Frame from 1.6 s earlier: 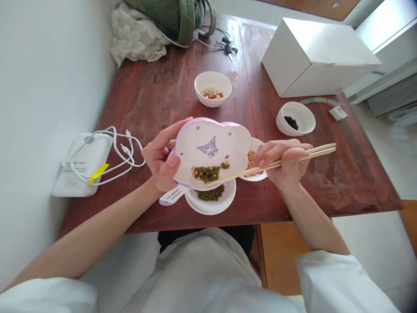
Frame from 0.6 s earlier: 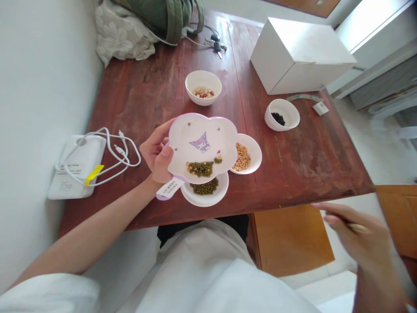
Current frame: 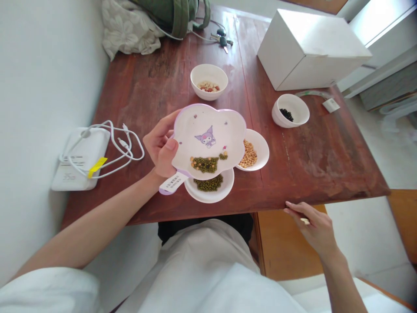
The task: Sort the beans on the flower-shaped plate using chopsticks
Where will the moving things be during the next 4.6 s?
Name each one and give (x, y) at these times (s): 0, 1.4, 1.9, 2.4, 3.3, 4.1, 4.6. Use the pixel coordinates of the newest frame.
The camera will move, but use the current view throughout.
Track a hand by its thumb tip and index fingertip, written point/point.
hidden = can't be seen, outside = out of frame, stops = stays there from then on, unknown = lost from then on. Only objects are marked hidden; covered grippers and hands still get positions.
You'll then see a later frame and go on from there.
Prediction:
flower-shaped plate with purple rim: (208, 141) (205, 133) (205, 136) (209, 135) stops
pair of wooden chopsticks: (304, 220) (254, 173) hidden hidden (282, 140) (277, 153) (284, 157)
left hand: (166, 139)/(185, 115) (163, 133)/(176, 120) (169, 129)/(181, 113) (169, 125)/(184, 110) (172, 125)/(184, 112) (182, 132)/(185, 116) (182, 133)/(186, 116)
right hand: (290, 213)/(285, 206) (221, 182)/(232, 178) unknown

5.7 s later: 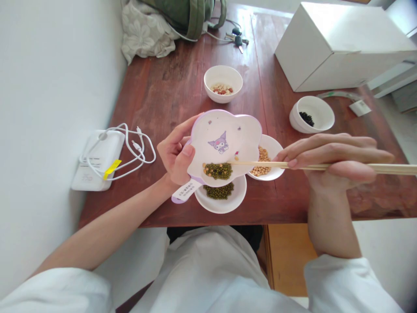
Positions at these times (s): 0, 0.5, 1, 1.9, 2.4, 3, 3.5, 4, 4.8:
left hand: (195, 143)/(198, 123) (198, 148)/(207, 123) (198, 147)/(203, 123) (200, 145)/(204, 123) (193, 148)/(200, 124) (194, 147)/(201, 124) (191, 147)/(203, 122) (194, 148)/(200, 124) (189, 147)/(203, 120)
right hand: (373, 172)/(294, 169) (339, 162)/(285, 170) (355, 145)/(288, 168) (363, 151)/(295, 167) (346, 158)/(284, 169) (362, 157)/(288, 173) (376, 163)/(290, 176) (379, 175)/(290, 177) (382, 171)/(288, 178)

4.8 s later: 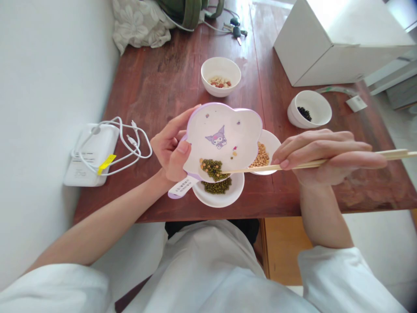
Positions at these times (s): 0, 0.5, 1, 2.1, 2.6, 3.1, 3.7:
left hand: (185, 139)/(199, 112) (189, 142)/(204, 115) (193, 145)/(203, 117) (187, 145)/(197, 118) unknown
right hand: (378, 161)/(285, 170) (372, 153)/(283, 171) (376, 151)/(285, 168) (382, 154)/(286, 169) (379, 154)/(287, 171) (365, 155)/(285, 170) (365, 156)/(285, 171)

